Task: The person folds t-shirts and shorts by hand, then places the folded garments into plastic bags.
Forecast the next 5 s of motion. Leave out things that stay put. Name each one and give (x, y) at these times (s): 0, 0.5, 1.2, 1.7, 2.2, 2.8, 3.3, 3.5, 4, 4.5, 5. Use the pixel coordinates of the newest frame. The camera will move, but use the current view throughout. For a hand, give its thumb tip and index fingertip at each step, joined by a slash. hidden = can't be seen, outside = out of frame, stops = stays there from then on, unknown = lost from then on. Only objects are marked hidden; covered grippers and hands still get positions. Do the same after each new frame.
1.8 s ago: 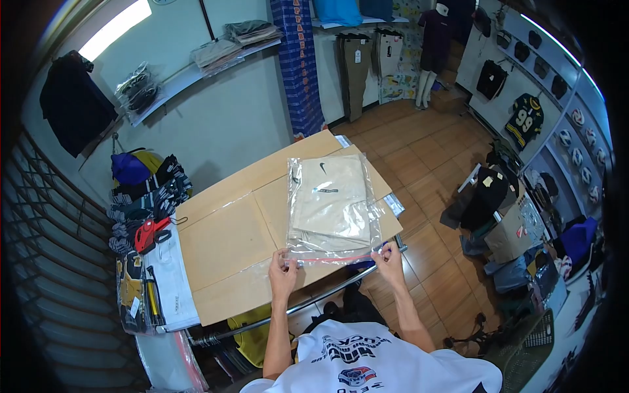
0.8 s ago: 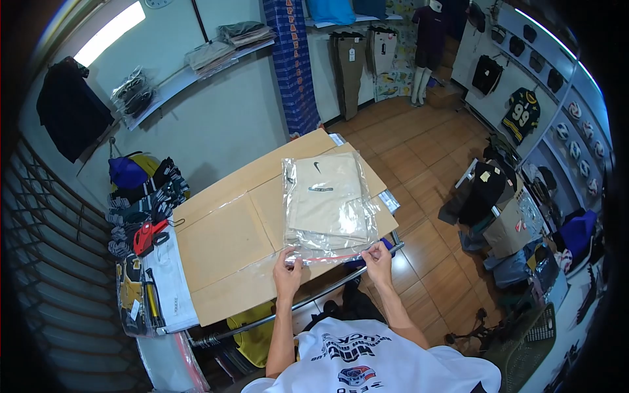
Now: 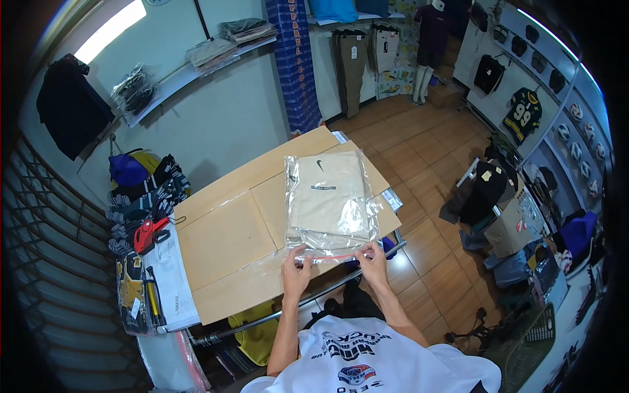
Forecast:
beige shorts in clear zip bag: (330, 204) (331, 204) (331, 204) (330, 204) (330, 204) (330, 204) (380, 205) (422, 205) (456, 196) (434, 137) (395, 116)
left hand: (309, 257)/(305, 248) (313, 258)/(310, 249) (316, 258)/(313, 250) (321, 257)/(317, 250) (321, 258)/(316, 250) (292, 233)/(273, 226) (356, 214)/(346, 214) (400, 201)/(391, 197) (443, 177)/(437, 174) (424, 123)/(418, 121) (380, 105)/(372, 108)
right hand: (358, 251)/(363, 251) (353, 253)/(360, 252) (348, 253)/(355, 253) (345, 254)/(353, 254) (342, 254)/(351, 251) (366, 221)/(377, 209) (410, 221)/(410, 203) (447, 216)/(442, 197) (471, 197)/(466, 195) (445, 141)/(442, 140) (403, 113)/(396, 115)

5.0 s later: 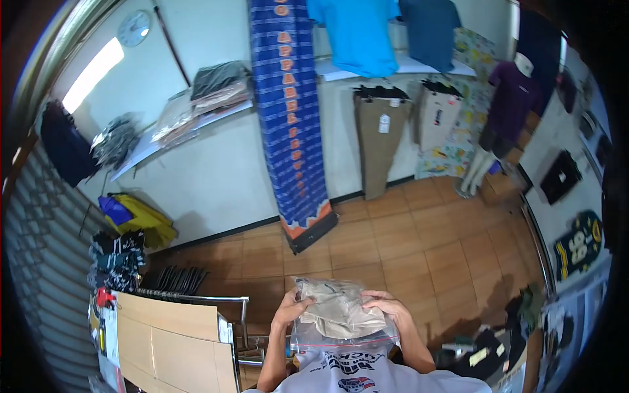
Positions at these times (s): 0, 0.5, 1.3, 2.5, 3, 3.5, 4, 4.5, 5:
beige shorts in clear zip bag: (340, 313) (309, 255) (219, 214) (138, 149) (154, 147) (147, 141) stops
left hand: (315, 300)/(310, 292) (283, 257)/(270, 257) (197, 222)/(189, 218) (124, 153)/(119, 147) (136, 154)/(135, 150) (145, 147)/(140, 140) (144, 160)/(140, 159) (218, 233)/(217, 242) (260, 274)/(265, 283)
right hand: (364, 307)/(359, 296) (323, 241)/(315, 233) (224, 196)/(217, 191) (142, 138)/(143, 126) (140, 145)/(143, 132) (143, 169)/(143, 165) (180, 182)/(180, 180) (230, 211)/(232, 212) (252, 233)/(255, 234)

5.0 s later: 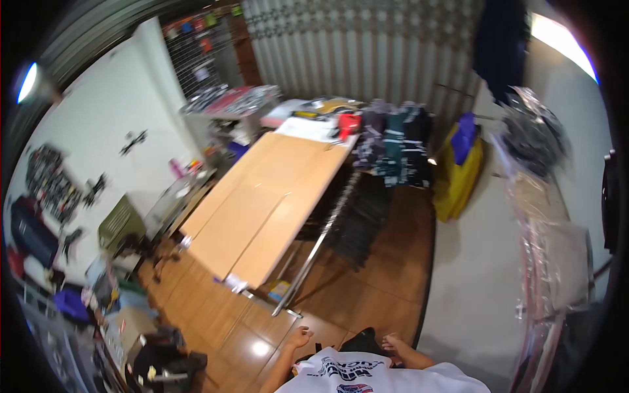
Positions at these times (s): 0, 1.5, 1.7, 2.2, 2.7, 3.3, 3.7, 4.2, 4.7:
left hand: (314, 331)/(308, 328) outside outside outside outside outside outside outside outside
right hand: (382, 335)/(380, 337) (211, 355)/(211, 356) (196, 365)/(197, 366) (175, 378)/(178, 378) outside outside outside outside unknown

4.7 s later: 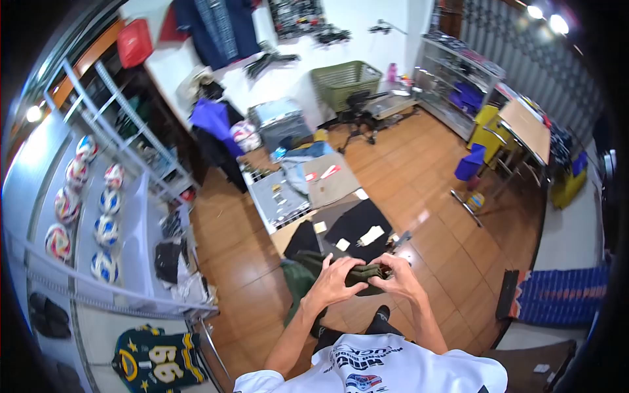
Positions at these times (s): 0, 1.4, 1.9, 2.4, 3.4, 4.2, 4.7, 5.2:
olive green shorts: (349, 271) (522, 178) (515, 168) (525, 144) (524, 136) (522, 131) (523, 126) (524, 121)
left hand: (363, 285)/(361, 263) (518, 169)/(520, 167) (517, 176)/(513, 156) (508, 152)/(510, 139) (468, 119)/(467, 120) (467, 107)/(465, 109) (479, 104)/(479, 106) (499, 95)/(501, 98)
right hand: (372, 278)/(373, 265) (527, 187)/(524, 186) (524, 164)/(521, 165) (537, 150)/(532, 150) (517, 131)/(524, 134) (518, 121)/(525, 126) unknown

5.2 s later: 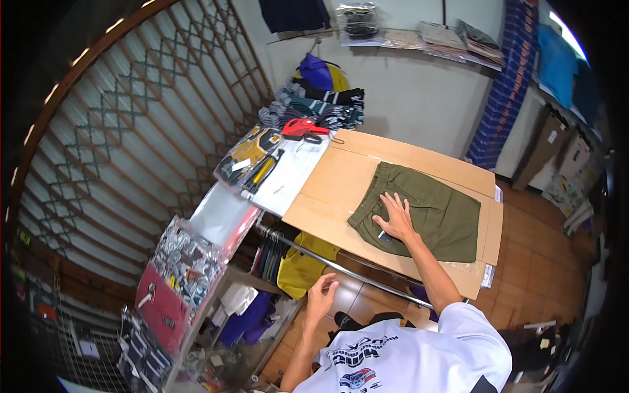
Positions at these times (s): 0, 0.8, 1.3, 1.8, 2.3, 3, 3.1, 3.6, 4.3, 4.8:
olive green shorts: (418, 213) (419, 218) (407, 216) (394, 210) (392, 211) (397, 211) (396, 210) (348, 230) (367, 200) (365, 194)
left hand: (336, 282)/(334, 276) (374, 198)/(366, 197) (356, 193)/(349, 197) (344, 187)/(337, 191) (344, 188)/(338, 190) (342, 188)/(338, 189) (341, 187)/(338, 188) (328, 190)/(330, 187) (340, 195)/(335, 184) (358, 212)/(354, 191)
right hand: (377, 218)/(385, 196) (451, 237)/(461, 228) (439, 233)/(449, 223) (423, 226)/(434, 216) (452, 229)/(468, 224) (504, 255)/(496, 239) (485, 240)/(473, 221) (370, 205)/(385, 195) (404, 221)/(396, 230) (383, 183)/(384, 172)

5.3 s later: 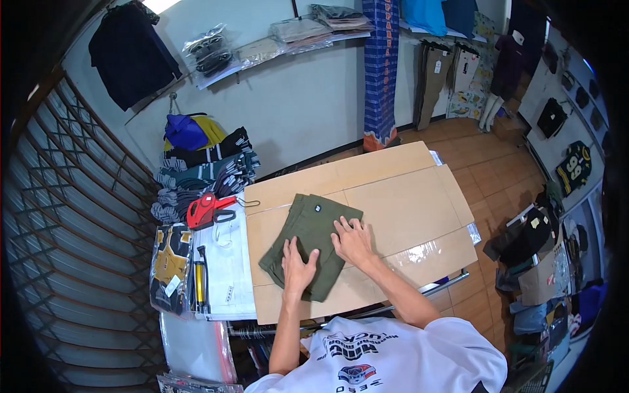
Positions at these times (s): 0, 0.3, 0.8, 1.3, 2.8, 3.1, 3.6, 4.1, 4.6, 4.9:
olive green shorts: (312, 246) (316, 232) stops
empty clear zip bag: (195, 349) (195, 349) (195, 349) (195, 349) (192, 347) (192, 345) (193, 345) (208, 328) (337, 267) (378, 246)
left hand: (316, 251)/(293, 237) (318, 232)/(299, 216) (322, 231)/(306, 213) (302, 251)/(297, 244) (223, 339)/(220, 341) (222, 340)/(219, 341) (208, 348)/(208, 347) (208, 319)/(211, 316) (374, 235)/(369, 231) (417, 229)/(413, 223)
right hand: (335, 237)/(337, 222) (339, 255)/(347, 236) (341, 262)/(349, 241) (329, 237)/(334, 215) (304, 234)/(307, 210) (304, 234)/(307, 210) unknown

